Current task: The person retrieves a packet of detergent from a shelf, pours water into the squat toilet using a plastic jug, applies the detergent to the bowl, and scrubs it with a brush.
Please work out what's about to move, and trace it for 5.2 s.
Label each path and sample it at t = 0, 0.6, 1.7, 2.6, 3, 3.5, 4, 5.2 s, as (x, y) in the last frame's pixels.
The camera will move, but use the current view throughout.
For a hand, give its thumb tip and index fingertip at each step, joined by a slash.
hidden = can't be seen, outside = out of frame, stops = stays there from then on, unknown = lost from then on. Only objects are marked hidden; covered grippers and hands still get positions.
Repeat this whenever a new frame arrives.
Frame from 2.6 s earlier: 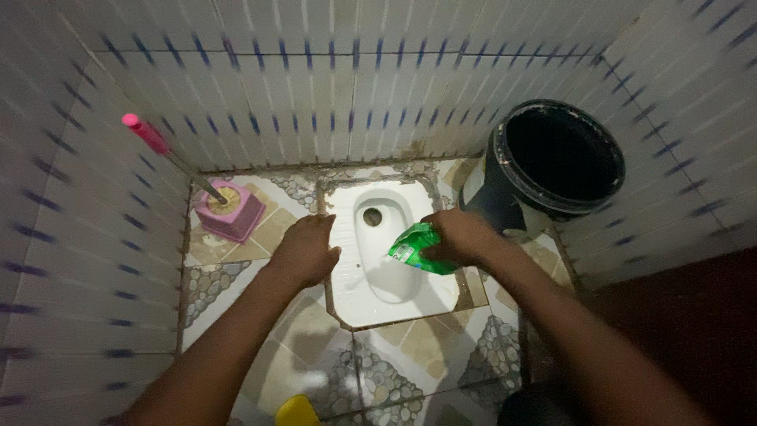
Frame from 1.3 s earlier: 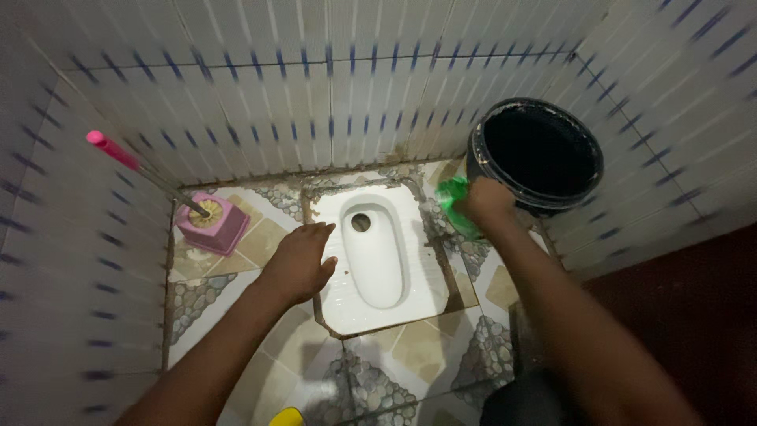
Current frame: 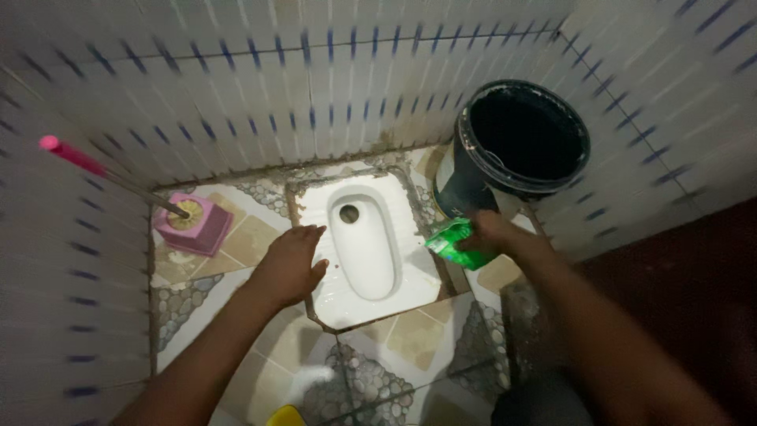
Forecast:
green detergent packet: (457, 244) (409, 279) (423, 282) (369, 241) (333, 174) (353, 135) (405, 140) (426, 192)
left hand: (323, 263)/(318, 227) (325, 270)/(320, 237) (323, 271)/(317, 237) (303, 260)/(295, 228) (287, 243)/(276, 215) (291, 242)/(278, 209) (296, 242)/(284, 207) (299, 241)/(291, 207)
right hand: (458, 247)/(476, 240) (418, 284)/(410, 269) (425, 287)/(419, 267) (374, 248)/(373, 225) (346, 173)/(341, 164) (361, 143)/(363, 128) (410, 143)/(422, 133) (423, 186)/(434, 185)

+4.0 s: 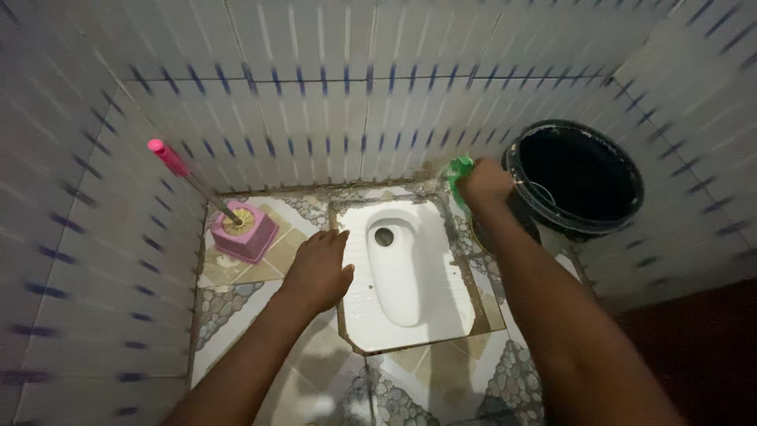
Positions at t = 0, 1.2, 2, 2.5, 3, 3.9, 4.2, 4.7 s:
green detergent packet: (459, 179) (472, 230) (278, 271) (197, 317) stops
pink-handled toilet brush: (199, 186) (199, 186) (199, 186) (199, 186) (164, 192) (180, 186) (178, 175) (317, 204)
left hand: (350, 268)/(342, 233) (352, 267)/(347, 233) (241, 266)/(230, 259) (214, 255)/(207, 254) (215, 252)/(195, 231) (252, 234)/(194, 211) (245, 228)/(187, 207) (295, 231)/(274, 203)
right hand: (464, 182)/(477, 173) (472, 225)/(482, 225) (272, 265)/(276, 265) (233, 247)/(236, 231) (138, 175)/(155, 158) (161, 166)/(183, 166) (157, 149)/(178, 147) (322, 190)/(334, 188)

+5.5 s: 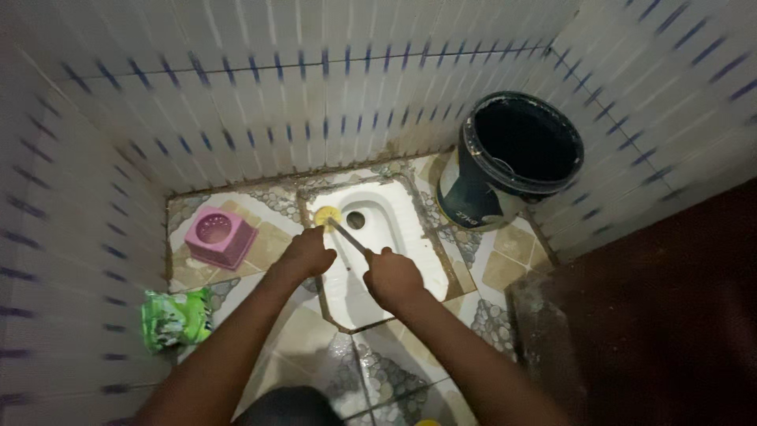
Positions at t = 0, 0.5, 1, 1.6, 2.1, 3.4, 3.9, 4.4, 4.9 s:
pink-handled toilet brush: (356, 244) (376, 231) (388, 216) (394, 212) (390, 213) (431, 217) (408, 221) (359, 239) (425, 259)
left hand: (332, 254)/(319, 229) (331, 252)/(326, 225) (342, 253)/(336, 234) (353, 256)/(346, 228) (362, 263)/(351, 232) (362, 274)/(343, 234) (355, 277)/(340, 238) (357, 276)/(338, 238) (357, 281)/(340, 245)
right hand: (372, 272)/(370, 258) (399, 248)/(392, 244) (402, 233)/(404, 237) (411, 230)/(404, 220) (407, 232)/(399, 220) (438, 239)/(441, 234) (414, 245)/(416, 233) (386, 256)/(379, 244) (444, 268)/(446, 265)

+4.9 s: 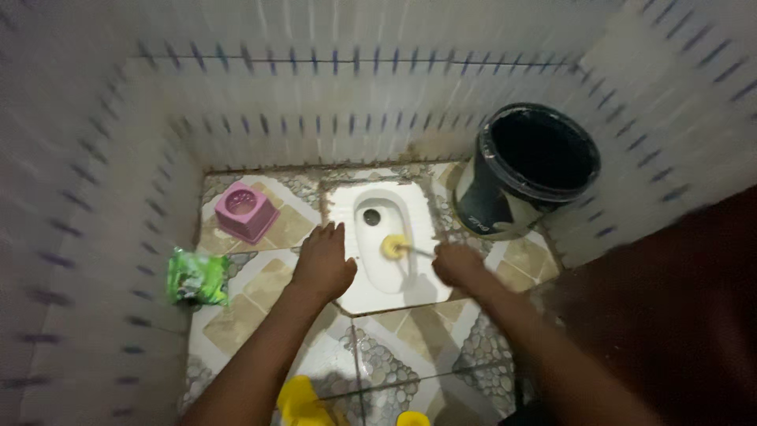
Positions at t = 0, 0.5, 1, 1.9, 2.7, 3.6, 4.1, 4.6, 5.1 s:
pink-handled toilet brush: (422, 252) (411, 245) (392, 254) (405, 255) (411, 256) (396, 262) (407, 262) (407, 261) (396, 259)
left hand: (350, 262)/(337, 225) (349, 262)/(338, 224) (351, 264)/(339, 227) (352, 269)/(341, 235) stops
right hand: (440, 262)/(443, 259) (421, 267)/(420, 258) (409, 269)/(406, 263) (421, 273)/(419, 268) (423, 277)/(423, 273) (414, 275)/(410, 272) (424, 276)/(420, 272) (421, 273)/(421, 270) (411, 274)/(409, 274)

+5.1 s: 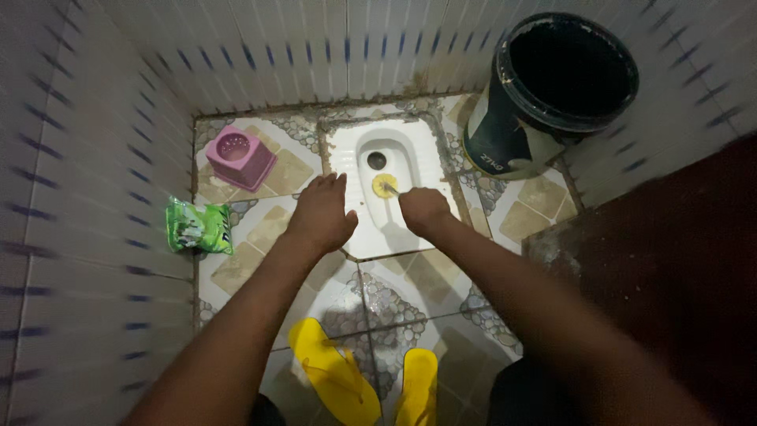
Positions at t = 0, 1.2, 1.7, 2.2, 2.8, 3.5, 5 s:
pink-handled toilet brush: (400, 195) (397, 193) (394, 188) (395, 191) (406, 201) (413, 212) (405, 216)
left hand: (352, 216)/(338, 176) (353, 215)/(340, 174) (354, 192)/(342, 145) (352, 192)/(344, 146) (351, 185)/(336, 137) (373, 215)/(362, 170) (386, 241)/(370, 183)
right hand: (415, 212)/(413, 211) (408, 207)/(408, 200) (407, 187)/(408, 187) (397, 194)/(406, 190) (418, 201)/(416, 194) (423, 214)/(422, 210) (406, 217)/(413, 215)

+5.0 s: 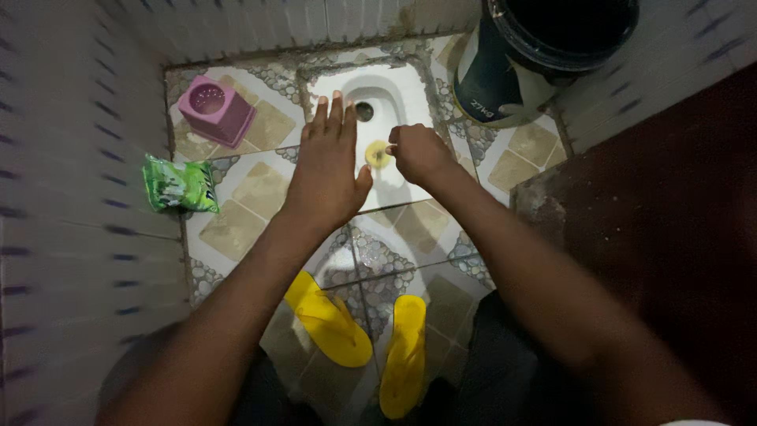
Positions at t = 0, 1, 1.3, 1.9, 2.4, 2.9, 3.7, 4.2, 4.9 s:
pink-handled toilet brush: (389, 150) (388, 155) (388, 159) (399, 146) (388, 160) (382, 161) (376, 159) (377, 155) (389, 155)
right hand: (390, 152)/(397, 150) (384, 160)/(397, 162) (391, 161)/(403, 160) (406, 160)/(407, 153) (388, 165)/(393, 155) (384, 163)/(384, 163) (385, 166)/(384, 164) (376, 159)/(383, 160) (400, 160)/(407, 160)

